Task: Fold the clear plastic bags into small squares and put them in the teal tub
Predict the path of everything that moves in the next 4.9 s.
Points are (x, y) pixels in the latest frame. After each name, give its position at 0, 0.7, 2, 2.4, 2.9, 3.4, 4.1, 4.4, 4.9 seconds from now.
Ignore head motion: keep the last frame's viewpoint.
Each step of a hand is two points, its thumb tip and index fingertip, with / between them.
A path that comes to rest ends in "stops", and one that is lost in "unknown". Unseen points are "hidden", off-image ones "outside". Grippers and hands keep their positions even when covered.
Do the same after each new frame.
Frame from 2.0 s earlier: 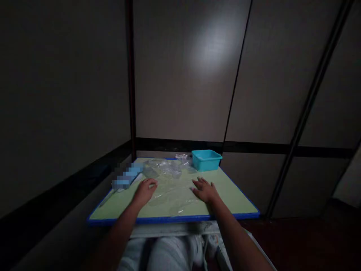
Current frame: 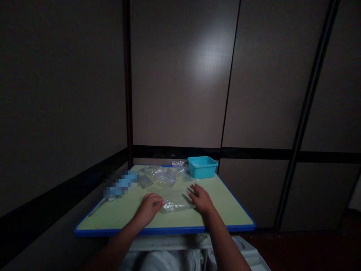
left hand: (164, 201)/(164, 204) (161, 191)/(161, 181) (168, 201)/(163, 189) (170, 203)/(174, 187) (175, 212)/(176, 197) unknown
right hand: (189, 193)/(191, 187) (188, 193)/(189, 190) (178, 196)/(183, 187) (189, 196)/(195, 184) (178, 209)/(180, 195) unknown

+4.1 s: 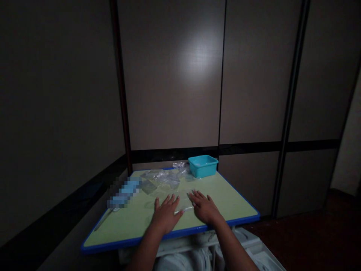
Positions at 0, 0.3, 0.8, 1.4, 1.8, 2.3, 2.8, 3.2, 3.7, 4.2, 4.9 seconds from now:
clear plastic bag: (182, 202) (180, 202) (179, 202) (181, 202) (180, 199) (181, 202) (181, 202) (176, 201) (176, 204) stops
left hand: (183, 211)/(180, 197) (178, 206)/(171, 197) (179, 206)/(170, 194) (174, 207)/(166, 194) (174, 207)/(166, 195) (176, 204)/(167, 197) (174, 206)/(166, 197) (166, 189)/(164, 184) (165, 187)/(163, 185) (163, 186)/(163, 186) (165, 192)/(165, 193)
right hand: (195, 205)/(189, 194) (200, 208)/(192, 192) (193, 204)/(191, 194) (190, 210)/(192, 194) (190, 208)/(192, 194) (190, 207)/(192, 195) (190, 207)/(192, 195) (191, 207)/(191, 194) (179, 184)/(174, 181) (182, 186)/(175, 185) (181, 186)/(178, 186)

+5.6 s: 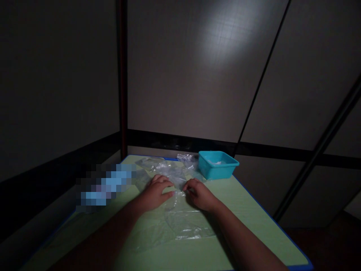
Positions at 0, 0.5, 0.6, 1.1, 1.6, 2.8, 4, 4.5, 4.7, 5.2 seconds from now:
left hand: (173, 194)/(174, 187) (175, 188)/(174, 192) (173, 186)/(173, 189) (171, 196)/(170, 192) (167, 193)/(163, 189) (164, 191)/(159, 189) (166, 180)/(160, 181) (167, 182)/(163, 184) (168, 186)/(163, 188) (173, 194)/(168, 197)
right hand: (192, 193)/(184, 192) (194, 194)/(188, 198) (194, 195)/(188, 197) (192, 193)/(184, 193) (193, 191)/(191, 190) (192, 198)/(193, 194) (194, 188)/(192, 187) (191, 200)/(177, 201) (196, 194)/(185, 192) (197, 187)/(197, 186)

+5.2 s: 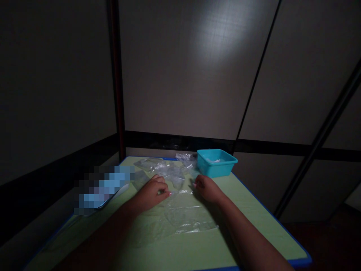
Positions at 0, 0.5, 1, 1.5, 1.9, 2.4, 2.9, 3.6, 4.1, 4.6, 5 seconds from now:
clear plastic bag: (176, 212) (176, 212) (176, 212) (179, 212) (179, 212) (177, 211) (176, 211) (178, 210) (178, 208) (180, 207) (182, 202)
left hand: (171, 193)/(167, 197) (169, 191)/(168, 193) (166, 188)/(164, 191) (171, 190)/(173, 197) (170, 192)/(173, 190) (166, 183)/(168, 184) (168, 187)/(168, 188) (169, 192)/(164, 198) (168, 191)/(161, 196) (169, 180)/(168, 188) (170, 184)/(168, 193)
right hand: (196, 185)/(196, 185) (201, 193)/(190, 190) (200, 190)/(192, 188) (195, 189)/(194, 185) (195, 187)/(199, 186) (195, 184)/(197, 188) (194, 192)/(192, 193) (196, 193)/(195, 192) (196, 192)/(198, 191) (200, 172)/(196, 177) (208, 169)/(204, 175)

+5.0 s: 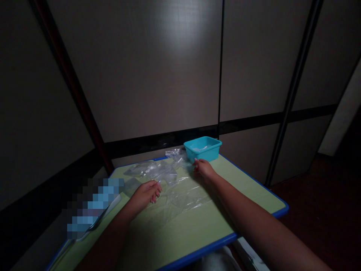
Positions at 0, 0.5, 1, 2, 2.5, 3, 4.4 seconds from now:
left hand: (160, 183)/(160, 191) (157, 183)/(156, 189) (159, 186)/(158, 190) (158, 186)/(155, 192) (163, 188)/(160, 196) (158, 186)/(151, 197) (156, 189)/(154, 180)
right hand: (195, 158)/(193, 164) (188, 170)/(191, 173) (191, 171)/(194, 173) (190, 174)/(193, 174) (190, 175)/(193, 173) (189, 176)/(193, 175) (189, 180)/(191, 177)

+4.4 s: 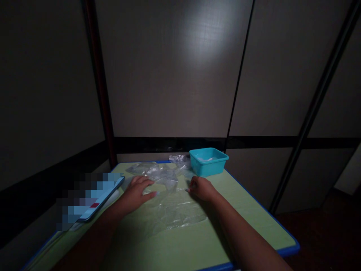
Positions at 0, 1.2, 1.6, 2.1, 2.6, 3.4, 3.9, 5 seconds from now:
clear plastic bag: (171, 208) (169, 206) (167, 200) (168, 198) (167, 198) (165, 201) stops
left hand: (155, 193)/(154, 182) (144, 185)/(143, 187) (142, 178)/(141, 180) (143, 177)/(142, 181) (143, 179)/(142, 182) (147, 180)/(148, 183) (155, 191)/(155, 181) (153, 187)/(155, 189)
right hand: (189, 190)/(192, 187) (194, 188)/(192, 189) (193, 184)/(191, 185) (193, 182)/(191, 183) (193, 184)/(191, 185) (188, 184)/(191, 187) (184, 189)/(188, 190) (179, 185)/(180, 175)

